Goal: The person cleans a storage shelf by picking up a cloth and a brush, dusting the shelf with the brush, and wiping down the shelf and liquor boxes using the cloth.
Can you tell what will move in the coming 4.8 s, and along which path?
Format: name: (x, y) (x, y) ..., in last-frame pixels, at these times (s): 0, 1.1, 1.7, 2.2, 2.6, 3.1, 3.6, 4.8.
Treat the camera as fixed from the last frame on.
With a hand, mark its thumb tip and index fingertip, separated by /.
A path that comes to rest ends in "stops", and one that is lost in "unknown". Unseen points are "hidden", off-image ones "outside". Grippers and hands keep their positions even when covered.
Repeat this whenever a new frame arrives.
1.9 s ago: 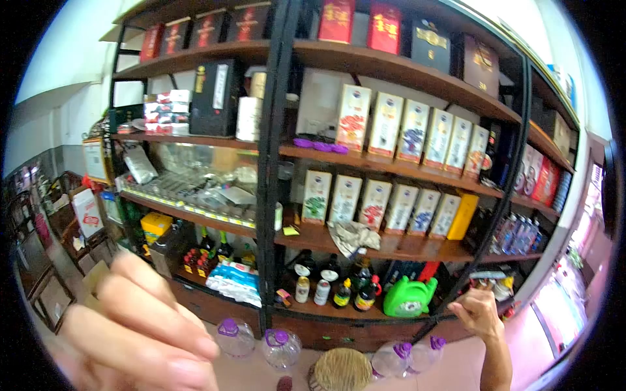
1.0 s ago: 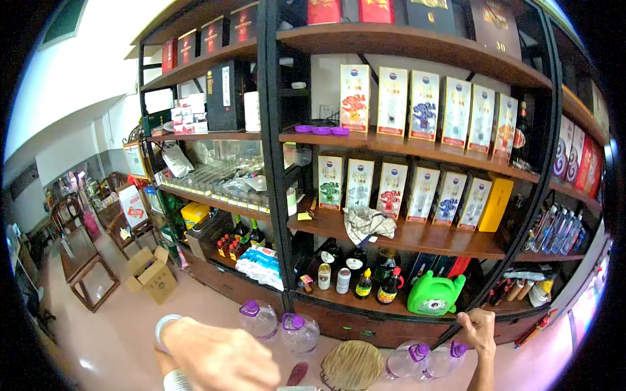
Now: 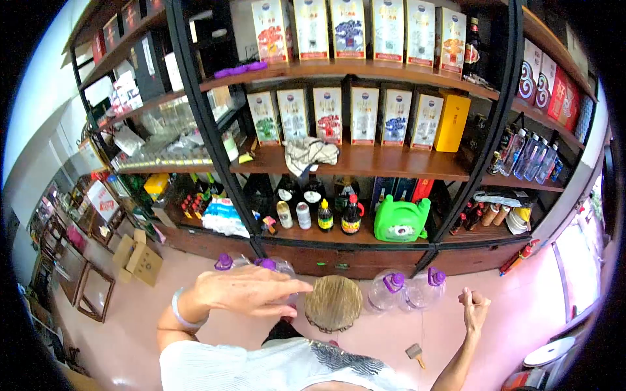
grey crumpled cloth: (310, 154) (310, 154) (294, 156) (348, 294) (430, 339) (432, 370) (458, 336) (294, 357)
left hand: (294, 315)/(308, 288) (244, 321)/(243, 306) (232, 285)/(237, 275) (334, 285)/(341, 265) (411, 324)/(421, 309) (441, 374)/(452, 364) (463, 356)/(479, 344) (292, 368)/(290, 351)
right hand: (466, 290)/(463, 300) (290, 174)/(291, 153) (299, 165)/(296, 151) (364, 316)/(364, 309) outside (449, 367)/(437, 361) (465, 340)/(461, 336) (348, 323)/(348, 324)

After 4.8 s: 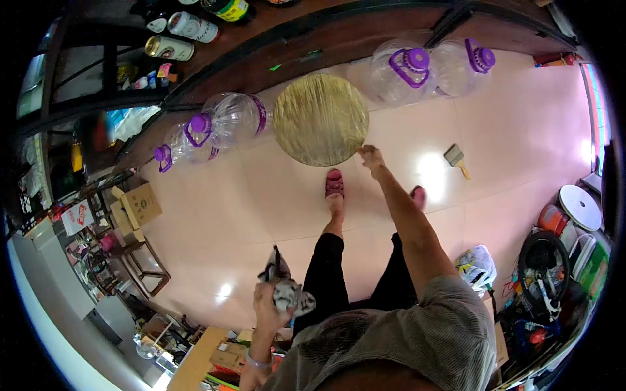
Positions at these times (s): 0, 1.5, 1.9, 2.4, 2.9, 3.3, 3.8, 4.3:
grey crumpled cloth: (288, 291) (305, 270) (463, 227) (474, 206) (398, 191) (274, 199) (235, 251) (225, 270)
round wood-topped stool: (320, 119) (493, 181) (527, 107) (521, 85) (516, 85) stops
clear water jug with purple cap: (460, 66) (460, 66) (460, 66) (460, 66) (460, 66) (479, 114) (394, 134) (279, 96)
left hand: (294, 302)/(279, 281) (304, 288)/(299, 255) (448, 257)/(448, 212) (471, 232)/(461, 192) (398, 228)/(388, 178) (287, 231)/(277, 183) (259, 273)/(236, 233) (246, 283)/(221, 259)
right hand: (358, 149)/(358, 147) (506, 191)/(506, 197) (540, 126)/(537, 128) (513, 110)/(507, 115) (468, 69)/(469, 68) (495, 118)/(497, 112) (400, 153)/(402, 146) (276, 115)/(278, 112)

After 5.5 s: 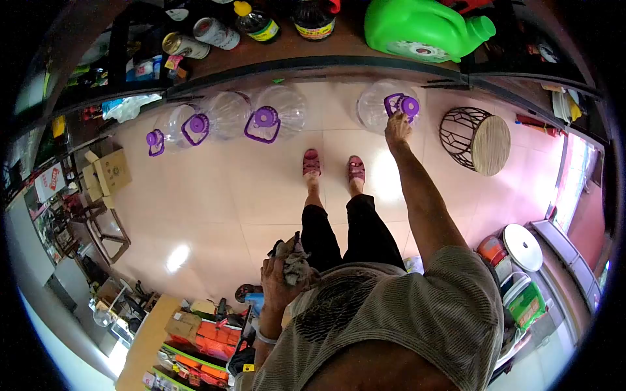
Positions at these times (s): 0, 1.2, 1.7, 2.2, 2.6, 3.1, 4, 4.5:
grey crumpled cloth: (293, 264) (332, 283) (366, 273) (390, 302) (422, 323) (410, 311) (365, 251) (381, 281)
clear water jug with purple cap: (387, 106) (338, 109) stops
paintbrush with yellow handle: (412, 183) (412, 183) (412, 183) (412, 183) (412, 183) (412, 183) (411, 184) (426, 203)
left hand: (303, 274)/(287, 254) (337, 292)/(324, 275) (357, 283)/(375, 266) (384, 308)/(396, 294) (418, 329)/(425, 318) (408, 318)/(411, 307) (367, 263)/(365, 246) (383, 290)/(380, 274)
right hand: (393, 123)/(395, 117) (360, 167)/(355, 153) (419, 287)/(420, 287) (435, 270)/(436, 267) (442, 285)/(442, 286) (458, 259)/(457, 260) (415, 198)/(418, 194) (421, 213)/(424, 211)

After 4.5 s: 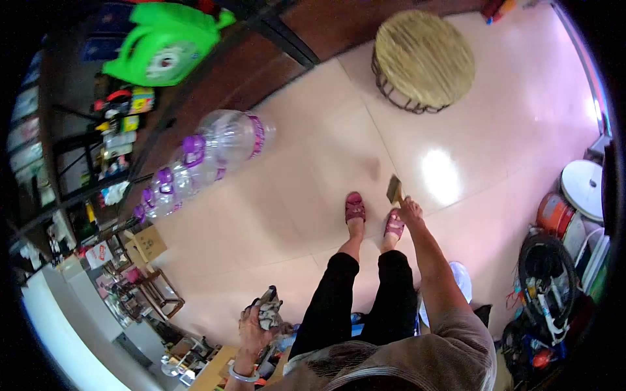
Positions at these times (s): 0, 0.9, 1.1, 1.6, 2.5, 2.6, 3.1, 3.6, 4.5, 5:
grey crumpled cloth: (268, 313) (204, 341) (191, 333) (181, 312) (160, 287) (160, 295) (166, 293) (170, 289) (170, 299) (173, 300)
paintbrush with yellow handle: (395, 192) (341, 220) (279, 204) (210, 175) (275, 121) (252, 129) (208, 168) (161, 203) (18, 165) (190, 127)
left hand: (278, 326)/(262, 302) (210, 348)/(189, 332) (197, 339)/(178, 324) (190, 320)/(171, 305) (158, 288)/(139, 275) (159, 297)/(144, 286) (172, 301)/(146, 278) (177, 302)/(149, 277) (176, 309)/(152, 285) (179, 309)/(156, 286)
right hand: (396, 209)/(403, 204) (367, 247)/(381, 234) (319, 253)/(342, 231) (239, 217)/(251, 182) (280, 117)/(290, 113) (275, 134)/(280, 120) (242, 145)/(283, 151) (179, 190)/(232, 201) unknown

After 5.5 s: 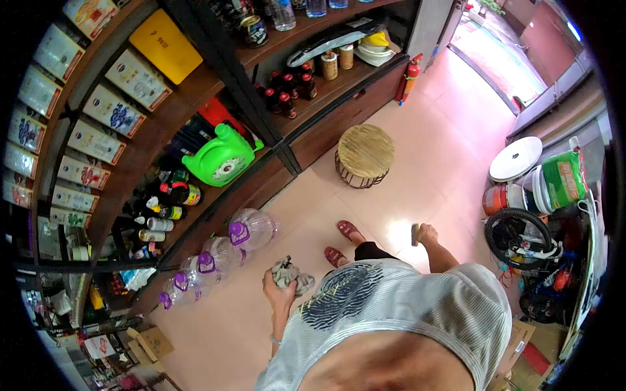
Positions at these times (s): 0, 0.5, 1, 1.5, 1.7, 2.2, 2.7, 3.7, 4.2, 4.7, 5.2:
grey crumpled cloth: (291, 277) (324, 237) (400, 177) (394, 143) (383, 137) (378, 128) (410, 92) (421, 83) stops
paintbrush with yellow handle: (415, 235) (416, 201) (456, 196) (457, 161) (464, 115) outside outside outside outside outside hidden
left hand: (293, 280)/(278, 269) (328, 242)/(315, 227) (404, 186)/(391, 170) (397, 149)/(387, 135) (386, 142)/(375, 131) (386, 132)/(370, 124) (417, 96)/(401, 88) (424, 84)/(412, 79) (424, 84)/(412, 80) (423, 88)/(411, 85) (425, 88)/(412, 85)
right hand: (415, 236)/(420, 233) (425, 208)/(429, 208) (459, 193)/(463, 201) (457, 162)/(459, 165) (464, 116)/(465, 117) (455, 11)/(454, 13) outside outside outside outside outside

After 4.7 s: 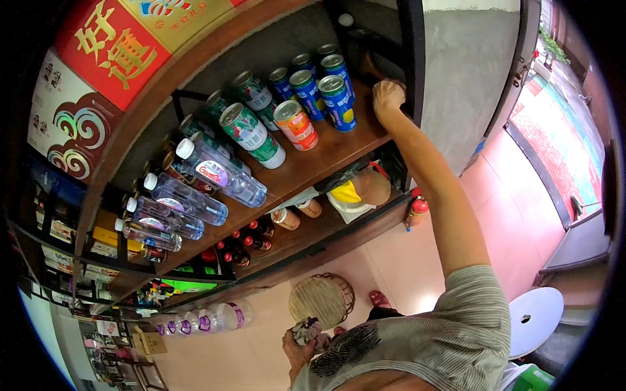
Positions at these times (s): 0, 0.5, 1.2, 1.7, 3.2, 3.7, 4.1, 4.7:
grey crumpled cloth: (309, 333) (310, 335) (306, 355) outside outside outside outside outside
left hand: (313, 337)/(298, 330) (316, 337)/(301, 330) (313, 360)/(296, 350) outside outside outside outside outside
right hand: (381, 96)/(384, 96) (374, 89)/(374, 82) (440, 321)/(441, 317) (345, 305)/(347, 302) (348, 361)/(352, 355) (350, 356)/(355, 351) (374, 364)/(379, 358) (346, 354)/(348, 348)

